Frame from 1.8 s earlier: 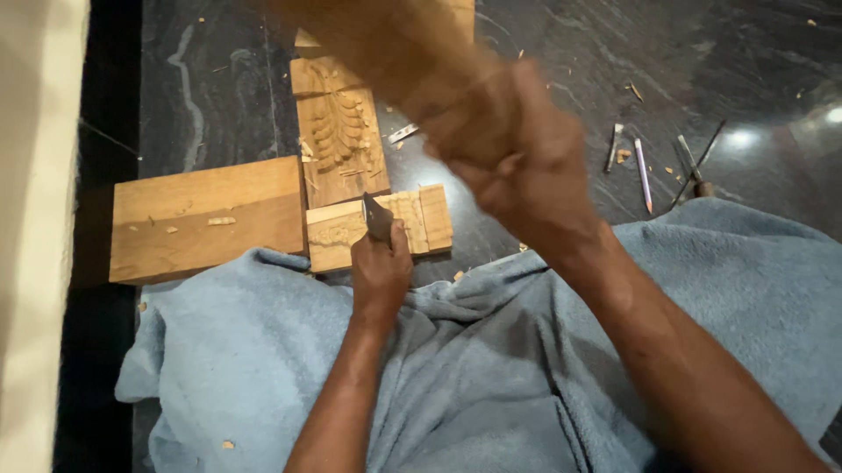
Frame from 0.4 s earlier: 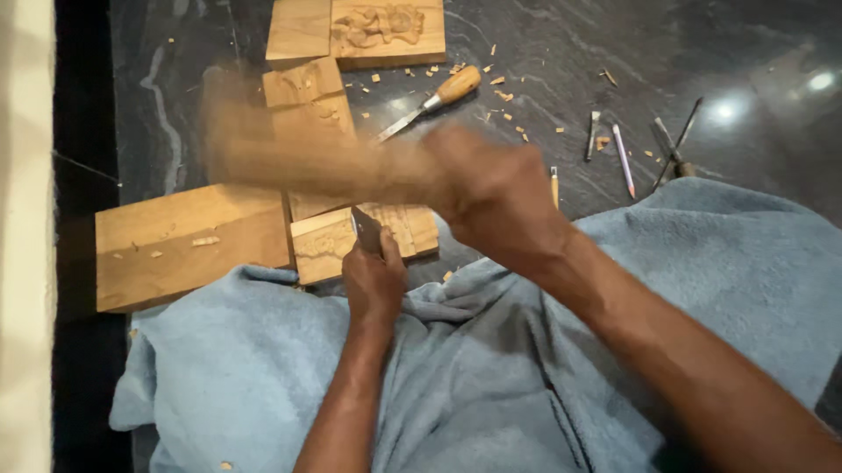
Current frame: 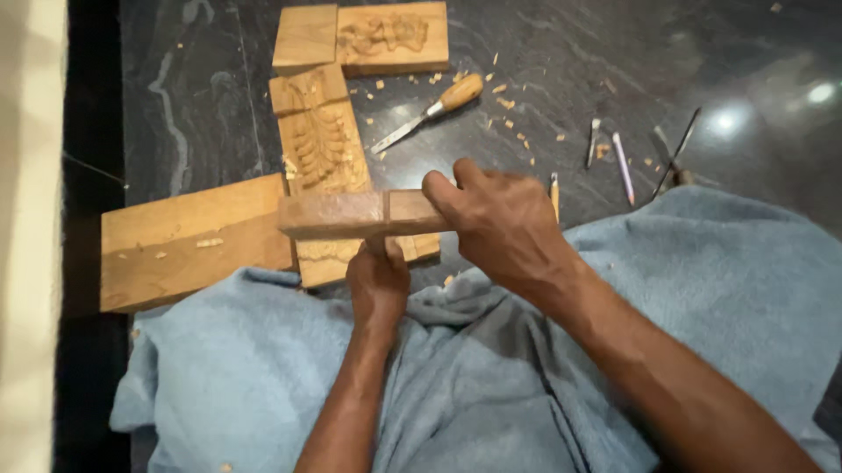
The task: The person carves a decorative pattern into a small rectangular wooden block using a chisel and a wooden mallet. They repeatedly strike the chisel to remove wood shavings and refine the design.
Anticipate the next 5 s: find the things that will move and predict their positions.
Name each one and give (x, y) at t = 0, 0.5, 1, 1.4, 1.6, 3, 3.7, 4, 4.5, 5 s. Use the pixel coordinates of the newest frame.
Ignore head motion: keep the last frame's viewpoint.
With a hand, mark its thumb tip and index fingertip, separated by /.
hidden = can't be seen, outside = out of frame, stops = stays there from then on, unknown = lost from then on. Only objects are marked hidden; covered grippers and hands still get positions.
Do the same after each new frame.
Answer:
wooden block mallet: (388, 212) (482, 168) (470, 176) (465, 172) (446, 126) (487, 128) (393, 226) (486, 169) (573, 143) (606, 130)
flat steel blade with a hole: (376, 246) (303, 233) (364, 234) (371, 228) (383, 225) (364, 236) (384, 255) (338, 235) (369, 180) (468, 227)
left hand: (394, 237)/(390, 238) (316, 224)/(322, 218) (379, 229)/(382, 230) (392, 228)/(392, 243) (397, 227)/(394, 235) (386, 232)/(391, 241) (398, 244)/(398, 249) (364, 226)/(367, 239) (383, 158)/(378, 144) (498, 218)/(480, 182)
right hand: (458, 210)/(446, 192) (464, 236)/(486, 191) (460, 242)/(482, 204) (458, 236)/(483, 196) (460, 212)/(499, 186) (493, 200)/(535, 176) (474, 223)/(469, 212) (515, 224)/(537, 193) (541, 218)/(571, 196) (557, 203)/(578, 203)

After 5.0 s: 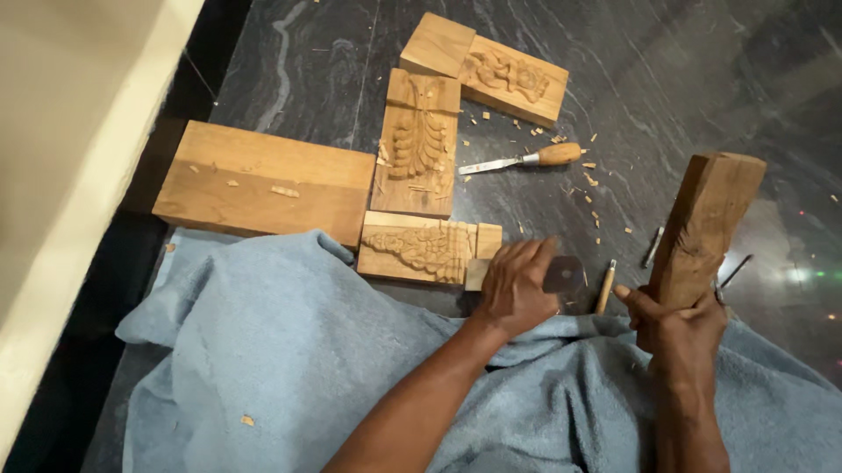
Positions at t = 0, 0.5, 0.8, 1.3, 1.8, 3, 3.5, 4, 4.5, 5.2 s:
wooden block mallet: (699, 243) (700, 244) (698, 246) (703, 244) (681, 253) (715, 258) (705, 253) (702, 250) (589, 261) (634, 247)
flat steel blade with a hole: (526, 275) (523, 275) (523, 274) (521, 270) (521, 270) (543, 294) (521, 274) (518, 273) (512, 270) (431, 196)
left hand: (559, 278)/(557, 239) (557, 278)/(550, 239) (553, 277)/(550, 238) (537, 277)/(539, 234) (537, 272)/(540, 242) (577, 299)/(571, 269) (549, 275)/(541, 252) (542, 276)/(540, 241) (534, 268)/(535, 245) (429, 186)/(419, 167)
right hand: (623, 288)/(642, 295) (626, 293)/(644, 296) (627, 292)/(646, 296) (628, 291)/(656, 291) (616, 294)/(664, 278) (637, 293)/(664, 301) (627, 291)/(656, 296) (625, 292)/(656, 293) (612, 299)/(649, 282) (579, 297)/(605, 296)

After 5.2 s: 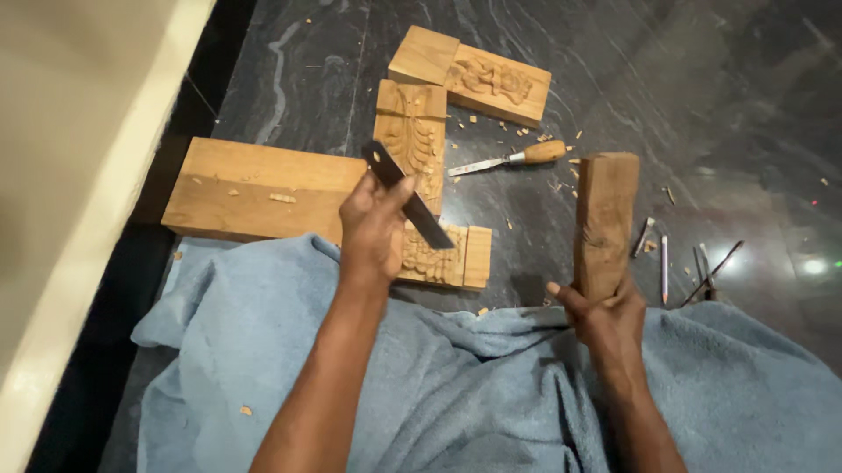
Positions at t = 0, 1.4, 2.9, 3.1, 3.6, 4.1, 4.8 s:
wooden block mallet: (604, 234) (597, 234) (478, 224) (491, 222) (559, 192) (526, 198) (530, 215)
flat steel blade with a hole: (408, 196) (409, 241) (427, 253) (428, 244) (409, 240) (434, 241) (341, 214)
left hand: (405, 187)/(396, 170) (432, 244)/(423, 257) (442, 246)/(432, 253) (447, 241)/(437, 251) (429, 240)/(421, 251) (451, 242)/(438, 253) (352, 196)/(358, 194)
right hand: (556, 285)/(581, 283) (550, 289)/(586, 271) (540, 253)/(541, 237) (542, 265)/(553, 247) (550, 261)/(593, 241) (547, 258)/(577, 238) (499, 262)/(515, 247)

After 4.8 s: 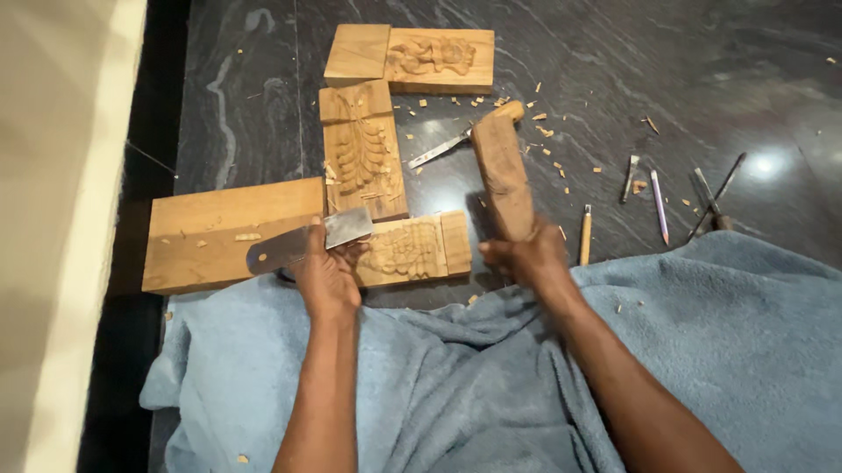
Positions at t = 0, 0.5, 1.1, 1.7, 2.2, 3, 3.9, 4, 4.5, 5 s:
wooden block mallet: (505, 187) (497, 203) (495, 207) (491, 208) (491, 207) (489, 212) (495, 218) (504, 240) (504, 240) (498, 222)
flat steel blade with a hole: (311, 240) (313, 243) (335, 237) (321, 238) (323, 242) (355, 249) (413, 191) (491, 198) (540, 220) (543, 194)
left hand: (315, 220)/(323, 215) (322, 226)/(323, 225) (355, 224)/(355, 218) (343, 225)/(340, 213) (322, 207)/(333, 212) (342, 221)/(362, 223) (445, 219)/(411, 154) (501, 231)/(494, 162) (488, 188)/(483, 161) (469, 132)/(472, 99)
right hand: (484, 245)/(499, 224) (472, 238)/(487, 245) (477, 239)/(498, 239) (475, 242)/(500, 238) (476, 241)/(499, 238) (478, 243)/(499, 240) (488, 226)/(507, 208) (495, 215)/(494, 201) (538, 204)/(566, 188) (492, 255)/(521, 221)

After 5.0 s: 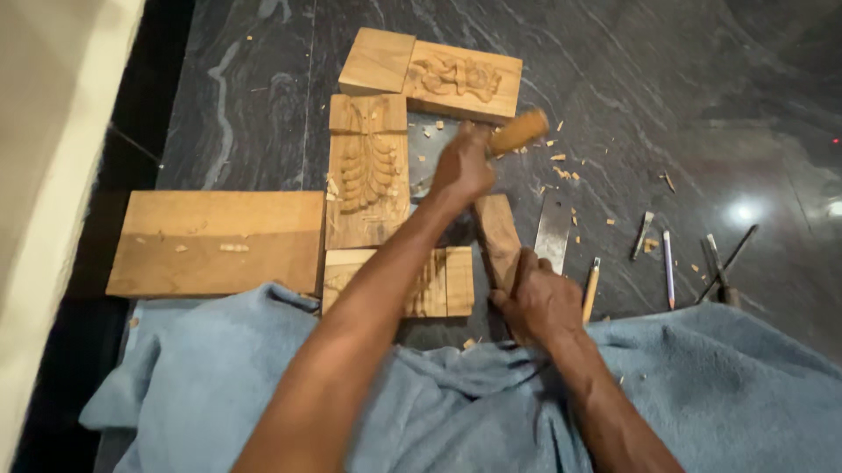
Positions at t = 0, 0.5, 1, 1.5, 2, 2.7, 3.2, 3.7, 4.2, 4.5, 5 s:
wooden block mallet: (505, 263) (524, 308) (509, 317) (507, 316) (508, 315) (506, 316) (508, 315) (612, 201) (431, 184) (469, 192) (589, 231)
chisel with a thick wooden handle: (480, 151) (452, 197) (434, 243) (430, 248) (437, 273) (428, 270) (428, 261) (402, 260) (397, 254) (375, 248) (380, 251)
left hand: (482, 158)/(490, 124) (478, 161)/(477, 151) (501, 217)/(485, 189) (501, 217)/(492, 181) (517, 239)/(497, 238) (507, 231)/(492, 232) (497, 226)/(488, 222) (462, 230)/(462, 222) (451, 230)/(447, 220) (433, 213)/(429, 196) (428, 201)/(425, 192)
right hand: (491, 294)/(525, 261) (524, 323)/(545, 300) (501, 350)/(531, 324) (500, 349)/(530, 320) (502, 347)/(530, 321) (502, 350)/(529, 325) (505, 350)/(530, 322) (590, 293)/(641, 240) (500, 237)/(516, 118) (522, 263)/(551, 155) (567, 302)/(664, 220)

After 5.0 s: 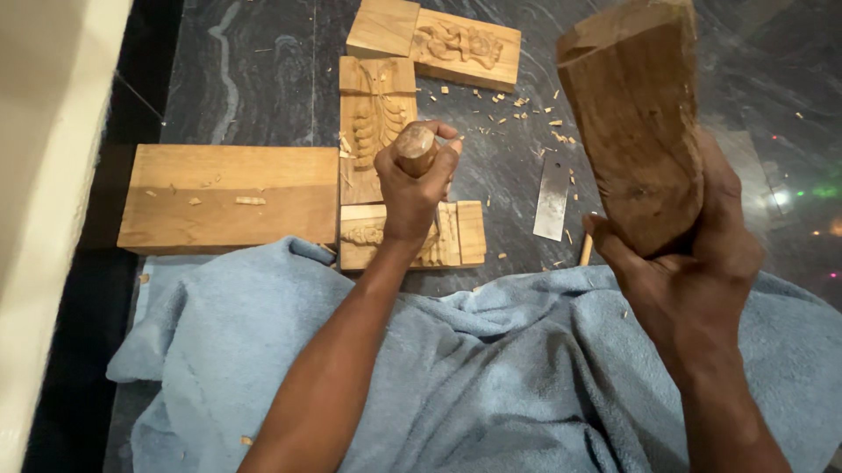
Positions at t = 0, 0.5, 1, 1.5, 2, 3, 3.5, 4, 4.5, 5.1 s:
wooden block mallet: (635, 131) (628, 139) (513, 123) (678, 145) (707, 210) (719, 209) (643, 217) (645, 218) (656, 217) (635, 217)
chisel with a thick wooden handle: (424, 180) (428, 181) (444, 192) (480, 172) (536, 218) (527, 212) (532, 219) (529, 220) (530, 220) (438, 161)
left hand: (457, 145)/(455, 137) (460, 146)/(459, 141) (476, 177)/(464, 160) (531, 151)/(508, 108) (586, 209)/(571, 190) (580, 206)/(562, 179) (556, 209)/(565, 193) (567, 213)/(567, 194) (562, 207)/(567, 201) (483, 143)/(473, 135)
right hand: (590, 225)/(687, 134) (581, 231)/(676, 141) (544, 204)/(586, 97) (606, 214)/(680, 166) (643, 253)/(673, 243) (653, 252)/(698, 241) (606, 270)/(663, 219) (602, 266)/(659, 217) (604, 263)/(664, 220) (593, 269)/(635, 231)

